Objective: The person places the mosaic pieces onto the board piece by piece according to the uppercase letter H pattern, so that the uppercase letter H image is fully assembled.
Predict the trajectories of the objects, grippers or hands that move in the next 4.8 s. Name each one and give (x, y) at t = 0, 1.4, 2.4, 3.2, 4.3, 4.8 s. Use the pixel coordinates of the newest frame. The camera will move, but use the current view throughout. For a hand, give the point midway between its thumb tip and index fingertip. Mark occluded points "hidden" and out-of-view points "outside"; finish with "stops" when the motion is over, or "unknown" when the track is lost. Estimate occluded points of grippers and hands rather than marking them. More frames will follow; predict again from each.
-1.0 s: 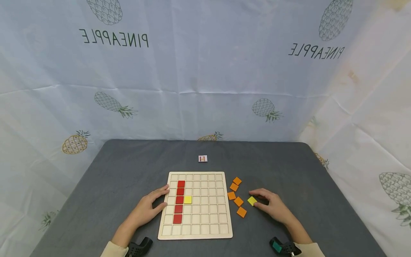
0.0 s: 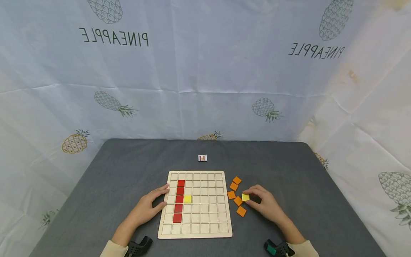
yellow square tile: (246, 197) (196, 200) stops
orange square tile: (237, 180) (237, 180) (237, 180) (237, 180) (237, 179) (225, 180)
right hand: (244, 199) (193, 202) (203, 191) (237, 180) (236, 181) (223, 182)

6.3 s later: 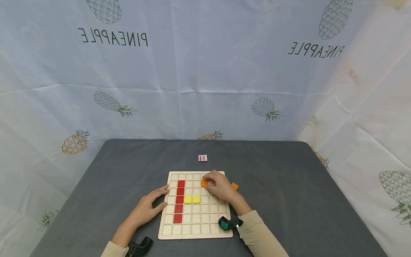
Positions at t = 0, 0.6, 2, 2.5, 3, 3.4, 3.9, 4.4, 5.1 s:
orange square tile: (235, 186) (235, 186) (231, 185) (216, 188) (205, 190) stops
right hand: (203, 184) (226, 180) (230, 187) (213, 190) (202, 192) (202, 193) (208, 187) (227, 187) (232, 196)

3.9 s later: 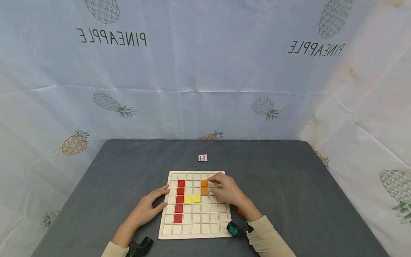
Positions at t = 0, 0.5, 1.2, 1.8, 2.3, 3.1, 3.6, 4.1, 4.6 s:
orange square tile: (232, 195) (232, 195) (232, 194) (231, 194) (232, 194) (222, 195) (206, 198) stops
right hand: (208, 187) (227, 187) (232, 195) (232, 197) (233, 195) (222, 194) (206, 197) (204, 199) (212, 192)

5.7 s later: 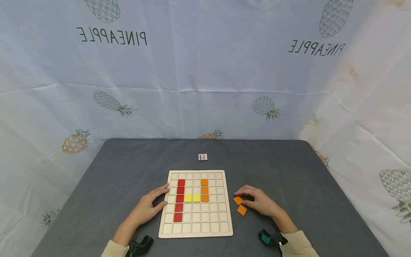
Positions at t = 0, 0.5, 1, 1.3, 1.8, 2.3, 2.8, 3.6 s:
orange square tile: (238, 200) (237, 197) (221, 201) (209, 206) (205, 207) stops
right hand: (238, 201) (237, 199) (219, 203) (207, 209) (203, 210) (218, 202) (237, 210) (235, 212)

